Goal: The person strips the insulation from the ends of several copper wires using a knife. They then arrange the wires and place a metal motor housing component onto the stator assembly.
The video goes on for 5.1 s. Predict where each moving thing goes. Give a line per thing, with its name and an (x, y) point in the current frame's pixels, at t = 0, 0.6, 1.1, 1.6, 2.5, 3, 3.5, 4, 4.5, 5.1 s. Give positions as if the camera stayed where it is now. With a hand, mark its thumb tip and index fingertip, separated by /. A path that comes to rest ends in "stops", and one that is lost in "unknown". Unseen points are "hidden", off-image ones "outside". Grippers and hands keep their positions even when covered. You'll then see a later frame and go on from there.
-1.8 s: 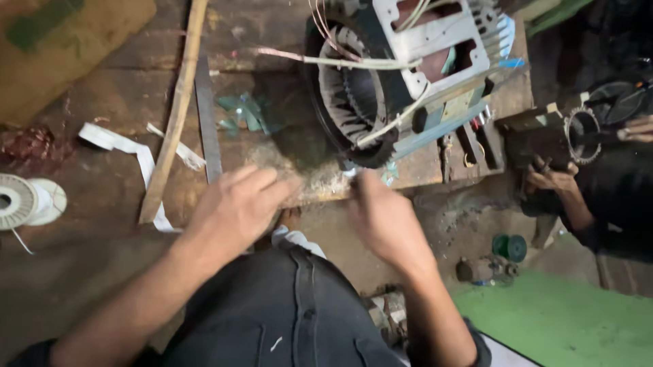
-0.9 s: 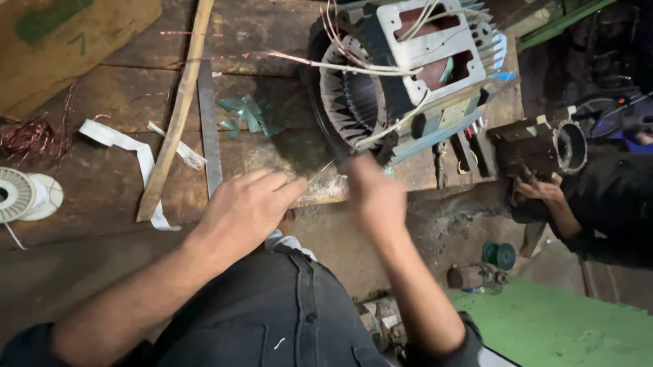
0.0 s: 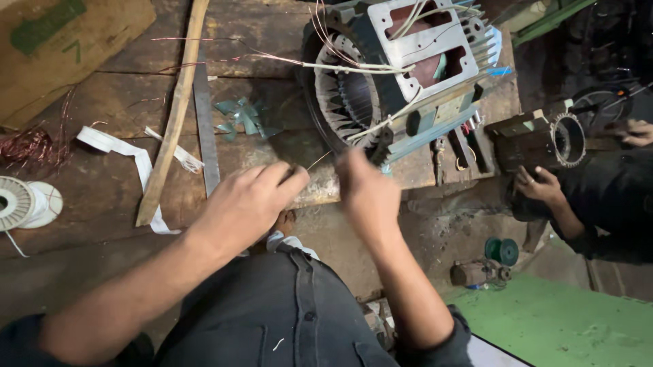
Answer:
dark flat knife blade: (340, 163) (342, 165) (300, 163) (291, 176) (284, 160) (274, 177) (326, 132) (317, 154) (244, 168) (209, 172)
white-sleeved copper lead wire: (367, 131) (363, 126) (363, 120) (358, 109) (355, 108) (354, 113) (354, 98) (352, 106) (336, 83) (311, 48)
left hand: (280, 194)/(302, 172) (281, 194)/(290, 175) (265, 191)/(285, 171) (257, 179)/(268, 165) (246, 187)/(261, 168) (259, 188)/(256, 178) (221, 195)/(240, 175) (247, 189)/(256, 170) (200, 231)/(211, 203) (101, 241)/(139, 197)
right hand: (334, 176)/(339, 168) (329, 173)/(337, 176) (327, 182)/(328, 175) (308, 184)/(311, 170) (306, 184)/(313, 171) (294, 193)/(296, 176) (309, 167)/(320, 167) (324, 181)/(330, 171) (280, 194)/(286, 165) (241, 182)/(267, 170)

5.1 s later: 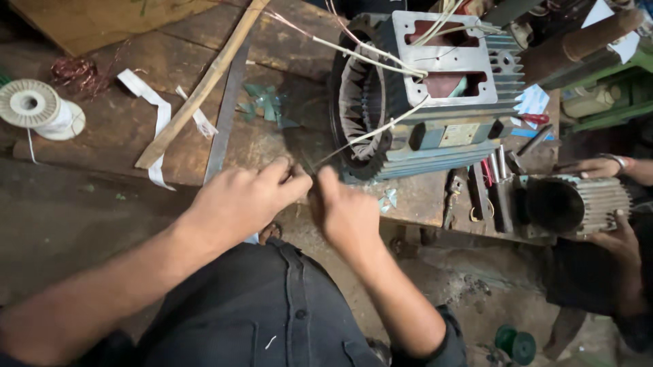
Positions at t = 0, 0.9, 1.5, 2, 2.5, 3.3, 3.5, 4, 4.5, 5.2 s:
dark flat knife blade: (311, 171) (332, 154) (358, 161) (359, 165) (320, 212) (323, 193) (413, 216) (336, 147) (276, 181) (349, 133)
white-sleeved copper lead wire: (370, 134) (363, 127) (362, 125) (373, 109) (370, 131) (368, 140) (372, 144) (374, 140) (384, 150) (381, 135)
left hand: (283, 183)/(301, 172) (265, 185)/(285, 171) (244, 179)/(253, 138) (314, 169)/(306, 108) (341, 119)/(344, 141) (223, 171)/(247, 164) (218, 179)/(248, 161) (229, 163)/(249, 158) (258, 188)/(273, 180) (245, 169)/(268, 146)
right hand: (323, 180)/(336, 177) (319, 173)/(328, 170) (339, 182)/(339, 173) (329, 159)/(327, 145) (292, 207)/(293, 205) (314, 208)/(336, 186) (407, 193)/(419, 182) (314, 163)/(321, 162) (286, 189)/(289, 180) (322, 165)/(329, 169)

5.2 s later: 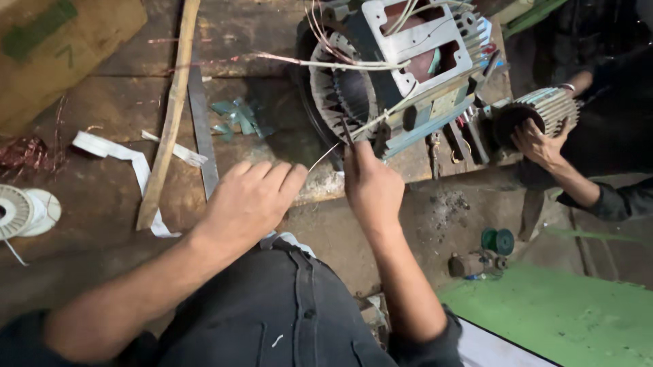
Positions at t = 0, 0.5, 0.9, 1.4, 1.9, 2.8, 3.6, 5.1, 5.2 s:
dark flat knife blade: (348, 136) (335, 149) (325, 159) (388, 144) (348, 144) (345, 149) (337, 145) (353, 154) (387, 139)
left hand: (285, 195)/(296, 171) (293, 174)/(298, 162) (284, 187)/(295, 174) (295, 185)/(306, 171) (290, 192)/(304, 176) (286, 183)/(296, 170) (273, 181)/(288, 171) (300, 185)/(307, 170) (285, 185)/(296, 168)
right hand: (335, 168)/(341, 169) (360, 175)/(364, 167) (330, 173)/(337, 170) (373, 174)/(376, 168) (339, 173)/(340, 173) (330, 174)/(340, 170) (327, 165)/(339, 168) (343, 178)/(351, 181) (363, 177)/(366, 176)

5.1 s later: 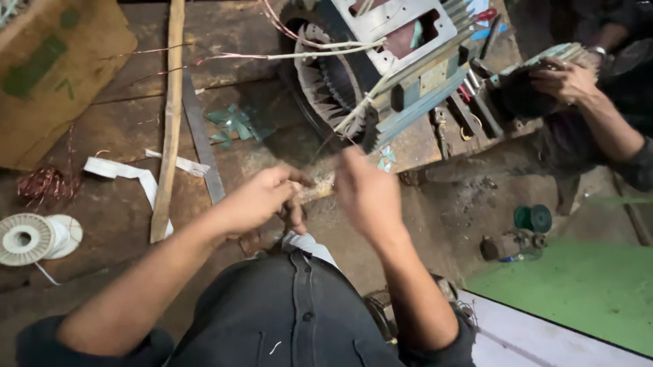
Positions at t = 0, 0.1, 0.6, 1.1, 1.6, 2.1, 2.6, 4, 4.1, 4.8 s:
dark flat knife blade: (340, 146) (369, 126) (331, 122) (366, 140) (316, 197) (307, 183) (299, 168) (302, 178) (335, 149) (315, 181)
left hand: (293, 182)/(298, 167) (277, 184)/(286, 166) (271, 194)/(284, 174) (336, 203)/(341, 187) (334, 117)/(339, 127) (291, 195)/(294, 186) (288, 210)/(291, 190) (302, 199)/(299, 186) (313, 203)/(310, 190) (295, 206)/(296, 196)
right hand: (333, 170)/(342, 172) (351, 166)/(353, 165) (318, 159)/(326, 154) (355, 156)/(364, 135) (316, 206)/(320, 197) (330, 167)/(333, 163) (324, 182)/(319, 167) (319, 195)/(326, 186) (340, 173)/(343, 166) (328, 185)/(327, 169)

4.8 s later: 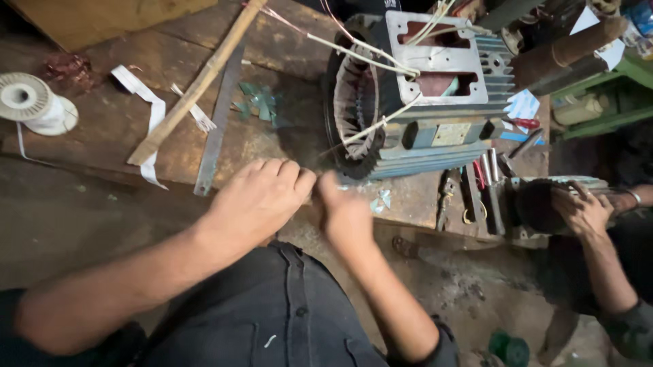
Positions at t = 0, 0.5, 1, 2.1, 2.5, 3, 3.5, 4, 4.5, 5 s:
dark flat knife blade: (315, 183) (335, 156) (306, 174) (402, 141) (292, 169) (391, 173) (382, 165) (356, 149) (349, 162) (388, 218)
white-sleeved copper lead wire: (366, 131) (368, 130) (368, 133) (372, 123) (369, 132) (385, 137) (373, 133) (374, 134) (373, 141) (395, 185)
left hand: (290, 189)/(294, 181) (276, 184)/(293, 171) (296, 192)/(299, 179) (289, 179)/(298, 163) (270, 191)/(286, 179) (318, 202)/(347, 150) (313, 173)/(311, 175) (291, 192)/(292, 184) (264, 214)/(282, 190) (214, 139)/(219, 130)
right hand: (324, 192)/(329, 178) (334, 176)/(338, 174) (311, 193)/(321, 189) (384, 172)/(388, 169) (304, 192)/(312, 171) (374, 187)/(374, 188) (372, 187)/(378, 179) (339, 181)/(348, 181) (324, 189)/(333, 179) (370, 222)/(364, 227)

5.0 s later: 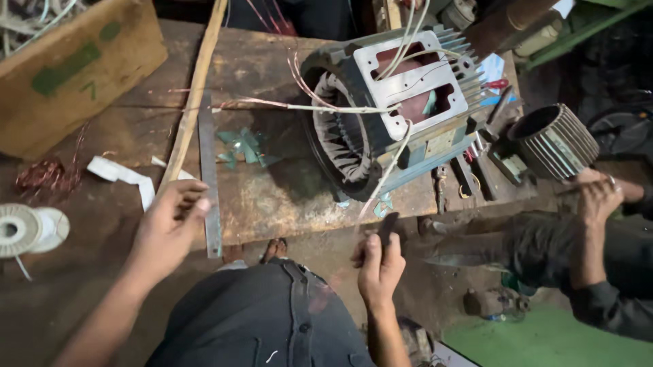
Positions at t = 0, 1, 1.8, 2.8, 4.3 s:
dark flat knife blade: (387, 226) (525, 142) (490, 64) (486, 169) (416, 207)
pair of white-sleeved copper leads: (339, 109) (339, 109) (339, 109) (439, 112) (511, 136)
white-sleeved copper lead wire: (400, 49) (400, 49) (400, 49) (400, 49) (407, 179)
left hand: (204, 204)/(205, 191) (332, 44)/(342, 49) (293, 107)/(300, 91) (469, 108)/(465, 96) (322, 204)/(326, 167)
right hand: (372, 235)/(367, 240) (504, 146)/(496, 136) (486, 70)/(473, 68) (480, 178)/(465, 179) (385, 215)/(377, 212)

